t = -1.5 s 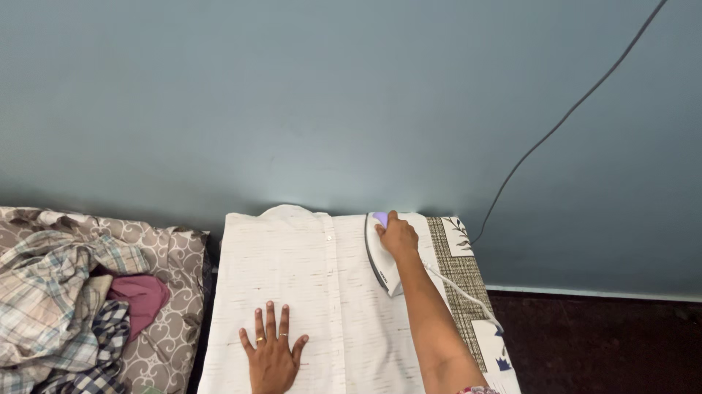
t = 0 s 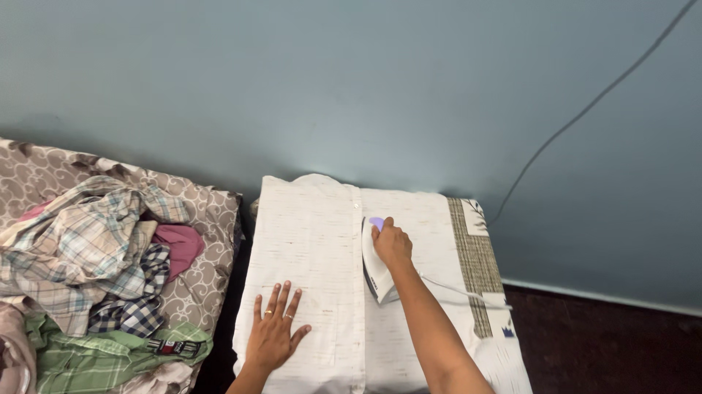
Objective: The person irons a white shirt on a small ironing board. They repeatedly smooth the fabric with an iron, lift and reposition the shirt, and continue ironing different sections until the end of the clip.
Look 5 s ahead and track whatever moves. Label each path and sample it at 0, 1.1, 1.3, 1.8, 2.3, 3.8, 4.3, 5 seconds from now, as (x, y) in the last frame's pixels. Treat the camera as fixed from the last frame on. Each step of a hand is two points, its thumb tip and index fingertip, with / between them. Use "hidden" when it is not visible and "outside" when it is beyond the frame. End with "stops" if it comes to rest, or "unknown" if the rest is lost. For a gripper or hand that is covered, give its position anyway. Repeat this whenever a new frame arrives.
white iron with purple handle: (380, 258) (396, 291) (400, 287) (418, 232) (426, 267) (436, 309) (368, 298) (338, 246)
left hand: (310, 326)/(298, 290) (309, 323)/(299, 287) (309, 322)/(300, 287) (312, 324)/(302, 287) (306, 322)/(298, 288) (305, 314)/(295, 281) (299, 325)/(298, 288) (300, 307)/(289, 271)
right hand: (374, 228)/(387, 229) (392, 264)/(405, 262) (395, 258)/(408, 257) (412, 200)/(426, 201) (422, 238)/(435, 238) (427, 288)/(437, 281) (364, 267)/(378, 266) (329, 214)/(344, 215)

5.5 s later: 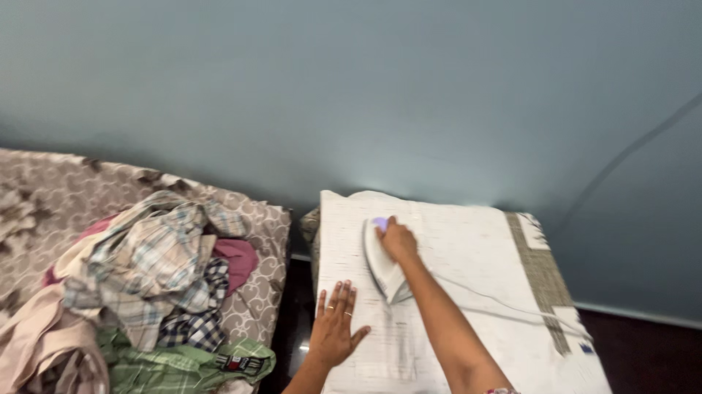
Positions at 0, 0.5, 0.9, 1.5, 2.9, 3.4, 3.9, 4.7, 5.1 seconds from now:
white iron with purple handle: (384, 259) (359, 253) (346, 228) (364, 319) (405, 226) (444, 262) (494, 287) (562, 247) (561, 245)
left hand: (369, 326)/(351, 289) (341, 318)/(323, 298) (340, 315)/(319, 300) (327, 318)/(299, 302) (380, 286)/(363, 257) (377, 291)/(361, 263) stops
right hand: (378, 228)/(391, 226) (358, 222)/(372, 221) (345, 200)/(358, 197) (356, 292)/(365, 281) (386, 213)/(395, 206) (412, 249)/(420, 242) (463, 288)/(464, 276) (558, 254)/(569, 243) (555, 248)/(566, 239)

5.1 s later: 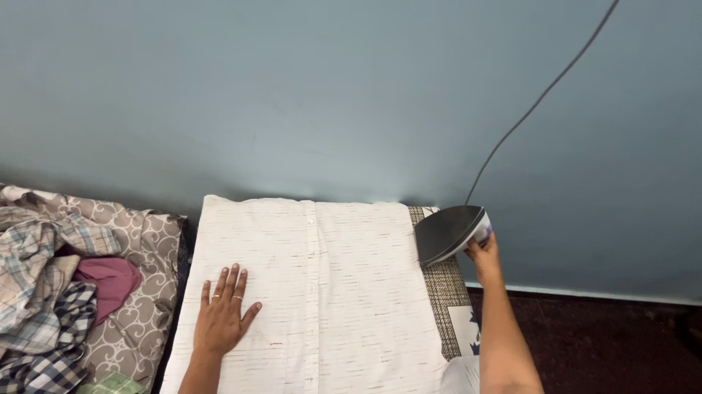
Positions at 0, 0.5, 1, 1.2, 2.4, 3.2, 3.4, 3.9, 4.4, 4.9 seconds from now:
white iron with purple handle: (451, 235) (449, 234) (449, 234) (449, 234) (449, 234) (446, 237) (431, 269) (398, 314) (400, 252) (395, 263)
white button-up shirt: (311, 301) (314, 312) (316, 320) (319, 318) (318, 308) (313, 312) stops
left hand: (259, 303)/(243, 271) (224, 295)/(195, 281) (189, 315)/(183, 322) (186, 327)/(177, 330) (272, 324)/(251, 299) (279, 318)/(255, 290) (276, 318)/(252, 289) (275, 319)/(251, 291) (279, 322)/(254, 296) (274, 321)/(250, 290)
right hand: (467, 234)/(480, 222) (429, 293)/(434, 302) (431, 306)/(441, 304) (436, 315)/(445, 312) (461, 275)/(465, 277) (454, 226)/(464, 218) (425, 248)/(442, 240) (393, 280)/(409, 282) (398, 223)/(414, 226) (392, 232)/(405, 235)

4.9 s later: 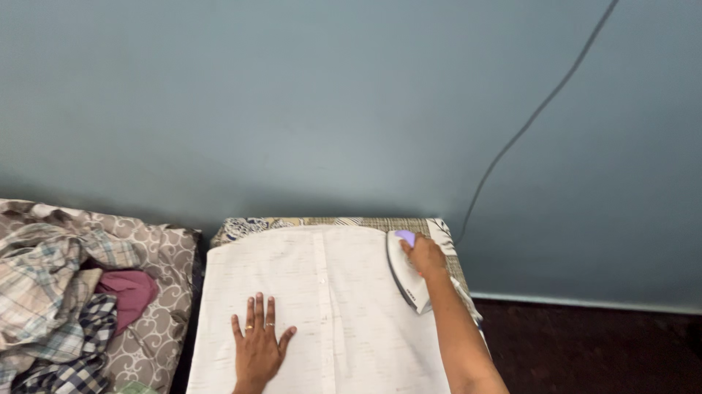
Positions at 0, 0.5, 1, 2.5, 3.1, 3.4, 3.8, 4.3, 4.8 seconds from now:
white iron with purple handle: (408, 269) (394, 296) (386, 251) (362, 320) (363, 341) (371, 333) (357, 300) (339, 244) (351, 251)
right hand: (401, 241)/(413, 244) (385, 270)/(401, 270) (379, 225)/(393, 224) (349, 307)/(363, 297) (348, 334)/(363, 321) (360, 321)/(375, 311) (351, 276)/(367, 273) (330, 217)/(348, 216) (342, 223)/(360, 222)

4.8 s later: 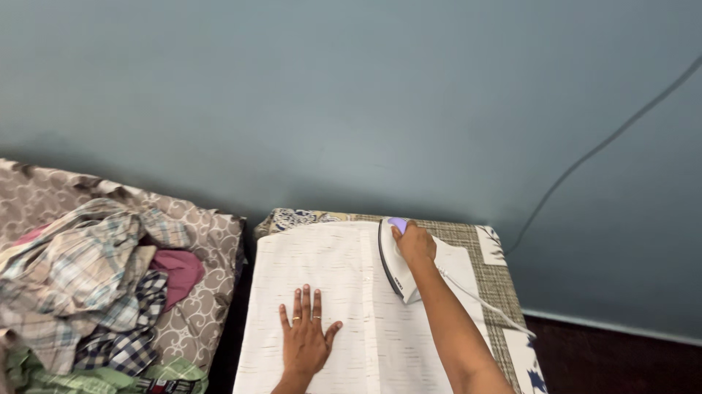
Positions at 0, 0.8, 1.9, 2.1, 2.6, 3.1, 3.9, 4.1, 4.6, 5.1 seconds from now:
white iron with purple handle: (400, 258) (421, 261) (446, 318) (438, 326) (356, 312) (352, 252) (316, 264) (318, 251) (289, 274) (290, 295)
left hand: (338, 322)/(315, 293) (337, 323)/(316, 292) (339, 321)/(316, 291) (337, 335)/(317, 301) (299, 332)/(283, 299) (302, 325)/(285, 291) (276, 318)/(253, 294) (279, 318)/(255, 295) (255, 342)/(247, 340) (248, 340)/(246, 345)
right hand: (391, 228)/(408, 229) (415, 229)/(431, 234) (439, 291)/(455, 293) (428, 295)/(444, 297) (348, 283)/(364, 280) (349, 219)/(363, 222) (309, 235)/(326, 236) (307, 220)/(324, 218) (278, 249)/(295, 248) (279, 274)/(295, 270)

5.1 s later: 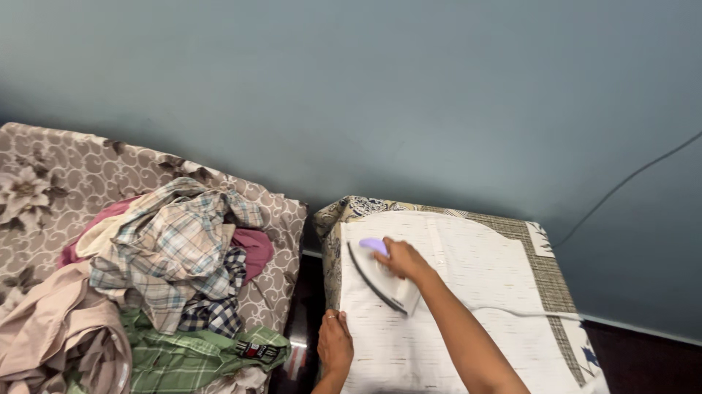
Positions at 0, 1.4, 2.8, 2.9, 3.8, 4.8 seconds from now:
white iron with purple handle: (383, 275) (404, 264) (444, 243) (452, 251) (465, 250) (520, 283)
left hand: (344, 312)/(338, 317) (368, 291)/(372, 262) (392, 271)/(370, 248) stops
right hand: (374, 256)/(385, 254) (399, 235)/(412, 237) (438, 231)/(443, 225) (446, 241)/(452, 236) (457, 230)/(466, 226) (523, 271)/(525, 262)

